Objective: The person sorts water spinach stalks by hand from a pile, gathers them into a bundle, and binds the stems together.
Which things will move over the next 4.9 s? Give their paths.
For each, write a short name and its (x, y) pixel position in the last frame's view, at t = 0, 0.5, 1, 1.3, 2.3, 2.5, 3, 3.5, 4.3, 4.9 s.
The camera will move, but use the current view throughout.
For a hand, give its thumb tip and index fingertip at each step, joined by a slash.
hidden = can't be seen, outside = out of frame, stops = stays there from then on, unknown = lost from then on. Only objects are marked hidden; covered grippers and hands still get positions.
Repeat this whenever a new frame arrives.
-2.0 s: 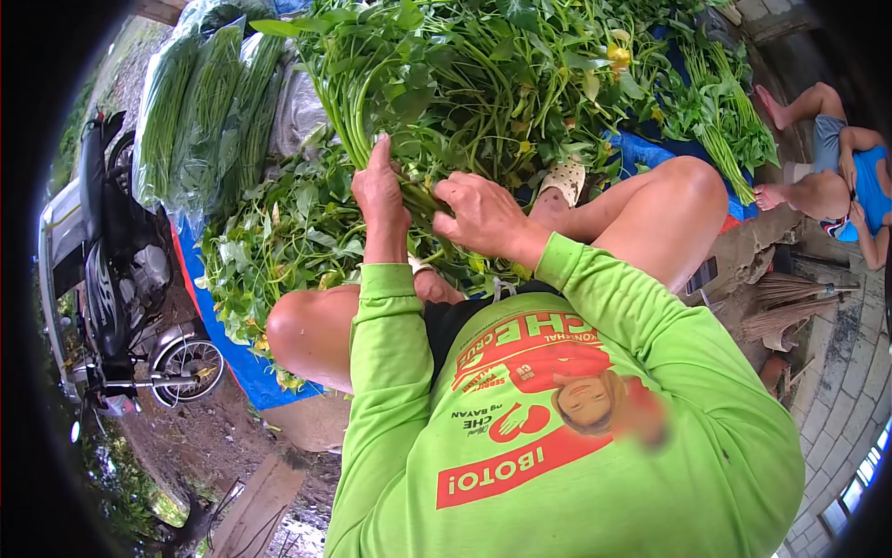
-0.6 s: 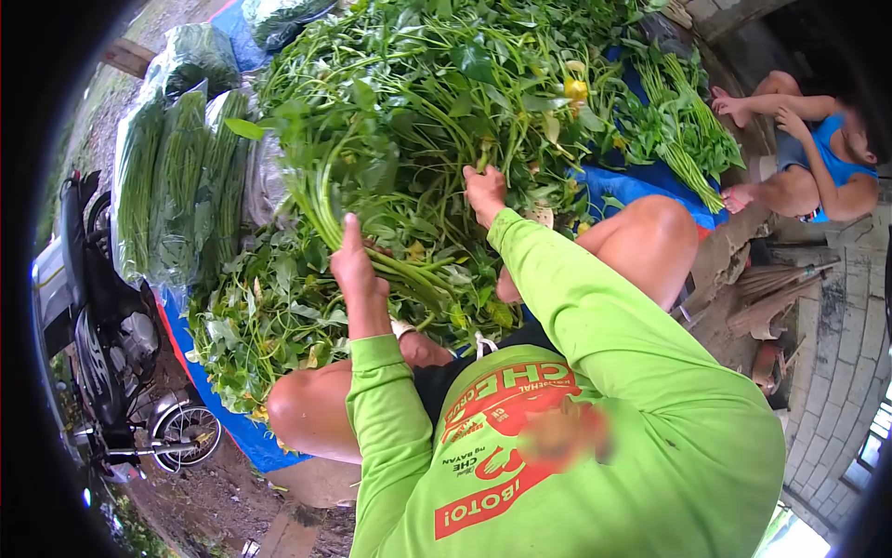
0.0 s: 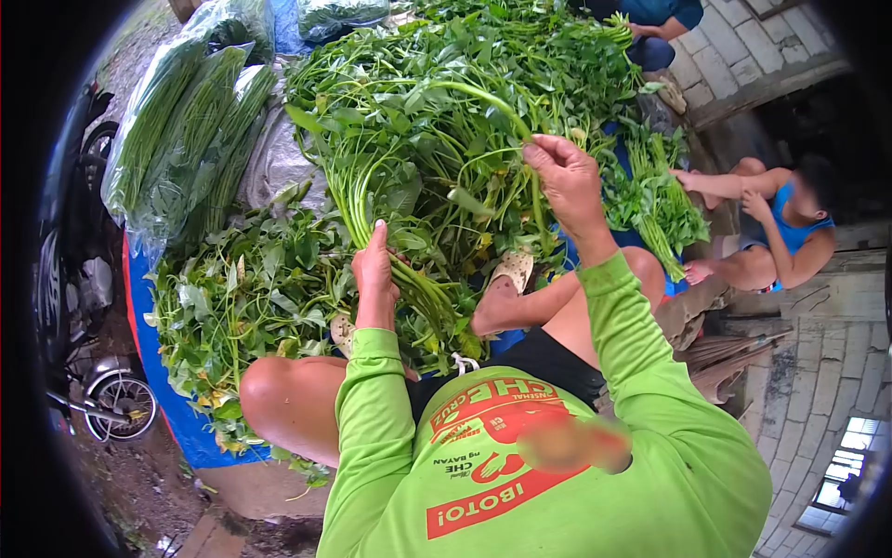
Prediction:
bundle of water spinach: (362, 202) (368, 207) (337, 227) (346, 215) (370, 205) (366, 197) (370, 211) (339, 216) (364, 198) (379, 203)
water spinach stalk: (495, 102) (393, 231) hidden hidden hidden hidden hidden hidden hidden hidden
water spinach stalk: hidden hidden hidden hidden (473, 155) (457, 150) (391, 227) hidden hidden hidden
water spinach stalk: hidden hidden hidden hidden hidden hidden hidden hidden (491, 130) (465, 167)
left hand: (378, 220)/(389, 243) (377, 222)/(401, 243) (362, 228)/(366, 233) (369, 222)/(373, 224) (406, 223)/(410, 228) (404, 223)/(410, 228) (392, 230)/(410, 240) (366, 228)/(370, 237) (395, 219)/(398, 232) (413, 219)/(413, 228)
right hand: (528, 149)/(526, 141) (428, 258)/(427, 250) (456, 200)/(453, 203) (460, 206)/(465, 209) (490, 163)/(479, 166) (483, 179)/(480, 175) (402, 263)/(408, 263) (463, 203)/(462, 195) (508, 155)/(497, 145) (471, 196)/(469, 183)

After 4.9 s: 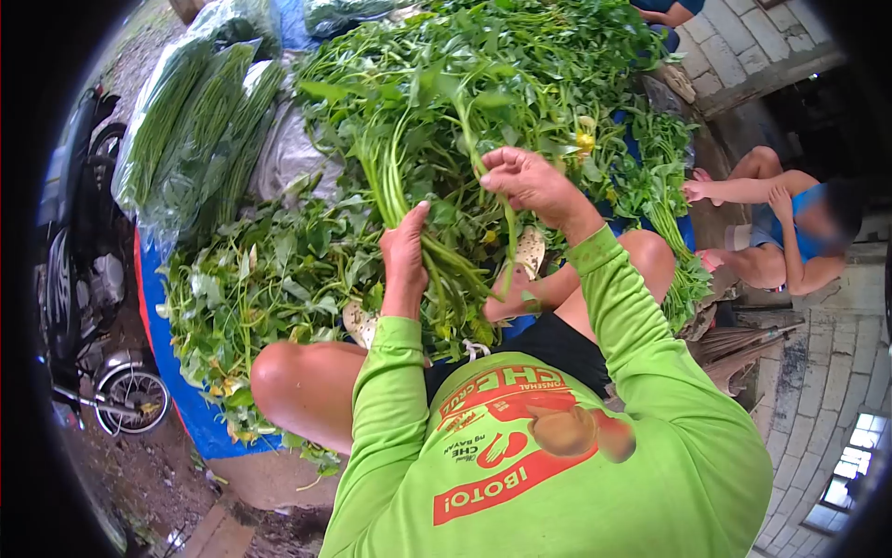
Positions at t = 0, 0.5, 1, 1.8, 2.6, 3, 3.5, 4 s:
bundle of water spinach: (390, 188) (388, 190) (409, 185) (369, 180) (286, 158) (292, 156) (383, 145) (423, 153)
water spinach stalk: (474, 151) (461, 161) (425, 188) hidden hidden hidden hidden hidden
water spinach stalk: hidden hidden hidden hidden hidden (490, 130) (595, 151) (576, 106)
left hand: (423, 204)/(424, 212) (419, 205)/(421, 214) (425, 203)/(434, 216) (393, 206)/(396, 207) (315, 208)/(316, 209) (323, 192)/(326, 194) (408, 183)/(409, 188) (453, 182)/(454, 185)
right hand: (480, 178)/(478, 167) (478, 198)/(470, 189) (441, 207)/(435, 208) (469, 265)/(469, 255) (453, 193)/(454, 198) (505, 149)/(498, 146) (604, 165)/(584, 160) (566, 158)/(569, 143)

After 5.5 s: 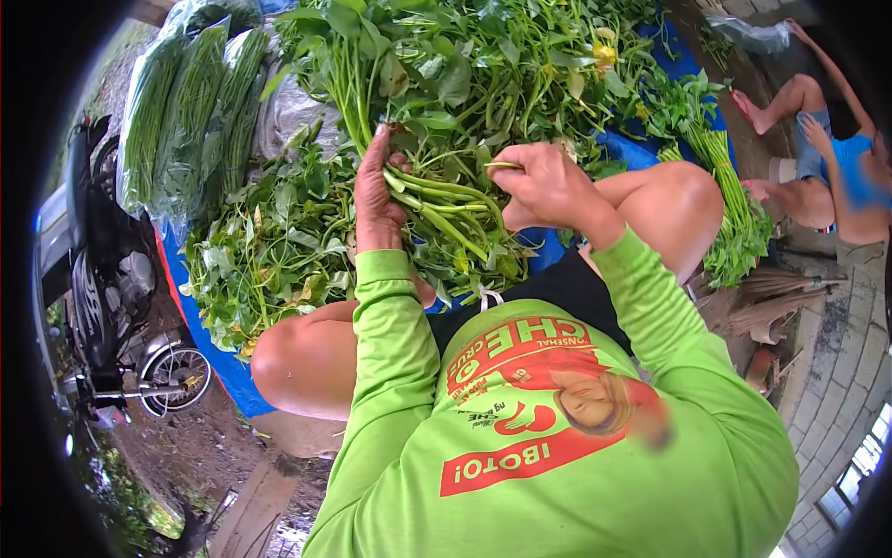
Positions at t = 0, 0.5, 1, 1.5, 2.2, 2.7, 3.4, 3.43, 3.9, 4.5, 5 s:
bundle of water spinach: (362, 112) (299, 123) (345, 96) (366, 112) (366, 92) (395, 93) (398, 122) (399, 125) (375, 104) (378, 100) (370, 111)
water spinach stalk: hidden hidden hidden hidden hidden outside (414, 133) (414, 137) hidden hidden hidden
water spinach stalk: hidden hidden hidden hidden hidden hidden hidden hidden hidden (525, 10) (472, 6)
left hand: (381, 127)/(393, 128) (323, 139)/(334, 143) (386, 138)/(392, 141) (398, 146)/(404, 146) (392, 120)/(393, 134) (428, 125)/(427, 136) (427, 134)/(434, 145) (427, 136)/(432, 146) (405, 131)/(403, 141) (415, 123)/(414, 132) (405, 129)/(408, 138)
right hand: (499, 192)/(498, 181) (463, 243)/(465, 243) (397, 115)/(399, 115) (433, 136)/(433, 131) (545, 67)/(548, 68) outside (436, 163)/(441, 170) (438, 166)/(440, 170) (532, 77)/(537, 77) (542, 32)/(530, 34) (525, 88)/(507, 40)

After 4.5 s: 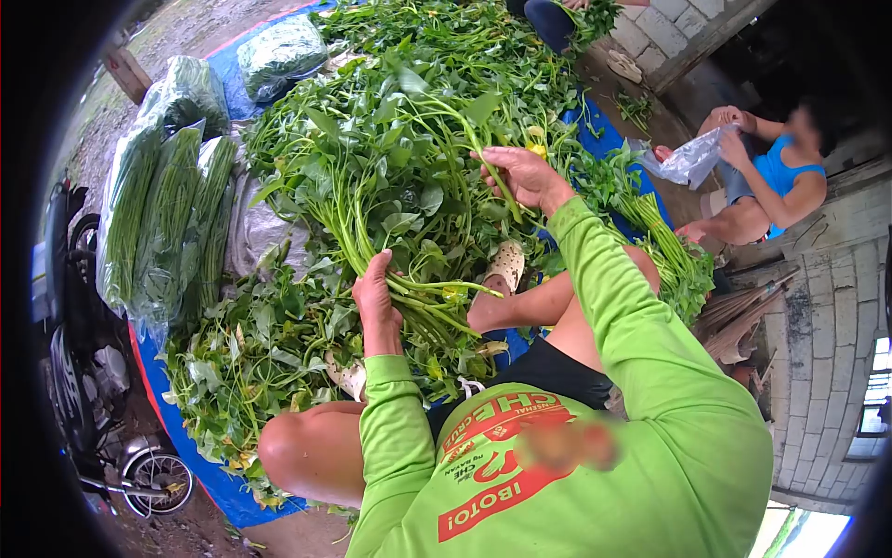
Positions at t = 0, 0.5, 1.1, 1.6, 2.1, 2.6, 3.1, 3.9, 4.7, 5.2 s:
bundle of water spinach: (351, 230) (346, 241) (346, 237) (380, 239) (392, 256) (397, 240) (326, 255) (328, 248) (323, 241) (335, 243)
water spinach stalk: (470, 135) (431, 147) (471, 137) (403, 235) hidden hidden hidden hidden hidden hidden
left hand: (386, 251)/(385, 259) (378, 258)/(380, 265) (380, 254)/(380, 260) (399, 251)/(408, 257) (419, 275)/(416, 278) (419, 275)/(415, 282) (358, 269)/(366, 269) (362, 254)/(361, 260) (337, 269)/(357, 250) (360, 260)/(376, 255)
right hand: (485, 156)/(475, 157) (479, 220)/(460, 174) (516, 212)/(507, 179) (437, 279)/(427, 262) (422, 318)/(424, 309) (409, 157)/(402, 161) (446, 305)/(430, 300) (454, 333)/(448, 325) (473, 264)/(464, 257) (420, 288)/(416, 278)

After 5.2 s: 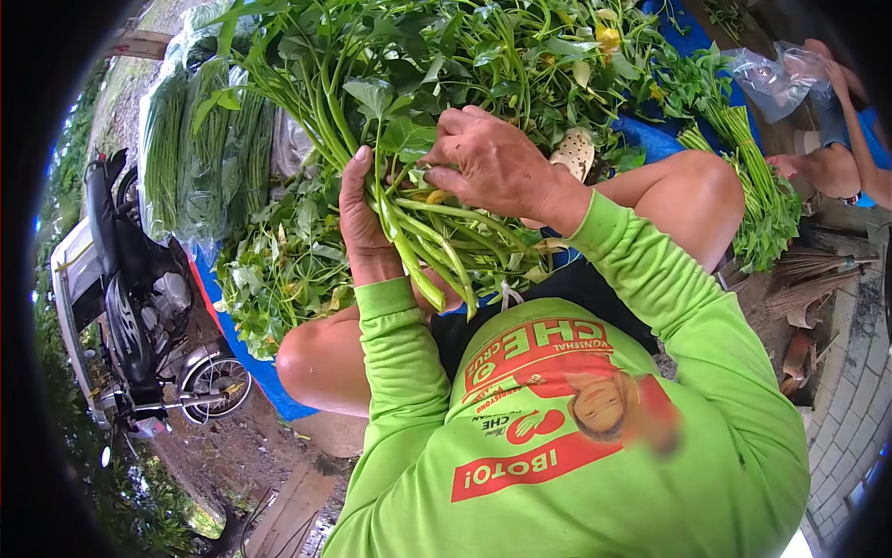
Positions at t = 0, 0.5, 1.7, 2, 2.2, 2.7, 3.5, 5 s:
bundle of water spinach: (334, 133) (330, 136) (372, 114) (379, 116) (384, 122) (386, 132) (331, 121) (374, 132)
water spinach stalk: hidden hidden outside outside outside (411, 119) hidden hidden
water spinach stalk: hidden hidden hidden hidden hidden hidden (389, 4) (396, 157)
left hand: (364, 148)/(386, 140) (360, 151)/(373, 150) (406, 127)/(407, 134) (419, 132)/(419, 135) (420, 134)/(423, 139) (420, 150)/(425, 141) (374, 136)/(369, 138) (408, 148)/(401, 149)
right hand: (437, 174)/(433, 162) (462, 183)/(459, 179) outside (479, 2)/(476, 2) (463, 6)/outside (416, 140)/(421, 135) outside (453, 208)/(450, 199)

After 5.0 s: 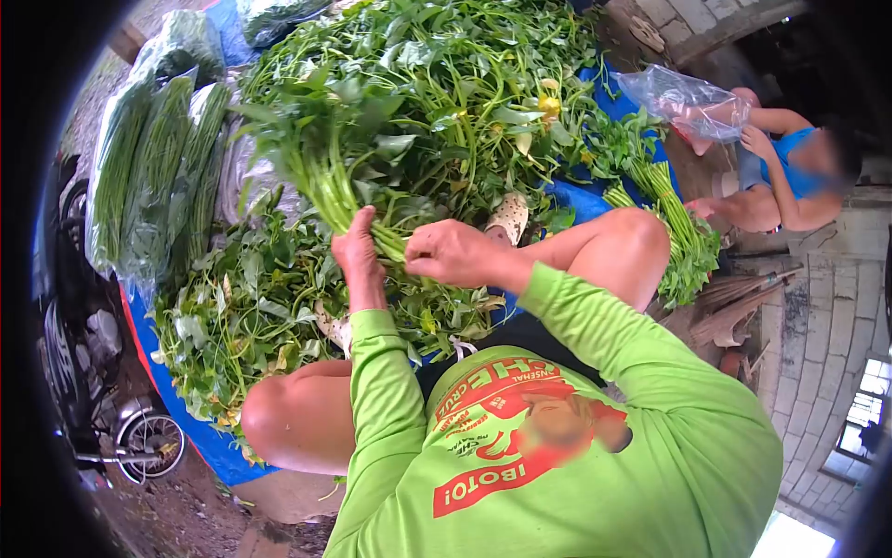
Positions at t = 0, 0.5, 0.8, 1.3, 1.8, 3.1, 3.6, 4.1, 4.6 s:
bundle of water spinach: (337, 188) (345, 172) (357, 168) (361, 170) (384, 201) (407, 206) (375, 188) (336, 207) (277, 218)
water spinach stalk: hidden hidden (493, 108) (528, 52) (412, 217) hidden hidden hidden hidden
left hand: (370, 208)/(360, 207) (376, 195)/(369, 199) (387, 187)/(381, 192) (397, 195)/(392, 193) (409, 210)/(415, 214) (286, 242)/(295, 181) (399, 213)/(358, 169) (361, 221)/(358, 219) (314, 227)/(316, 236)
right hand: (422, 269)/(418, 260) (470, 160)/(474, 160) (500, 124)/(498, 129) (538, 96)/(539, 85) (424, 230)/(424, 228) (452, 108)/(466, 19) (405, 166)/(378, 158) (424, 257)/(410, 224) (416, 237)/(417, 232)

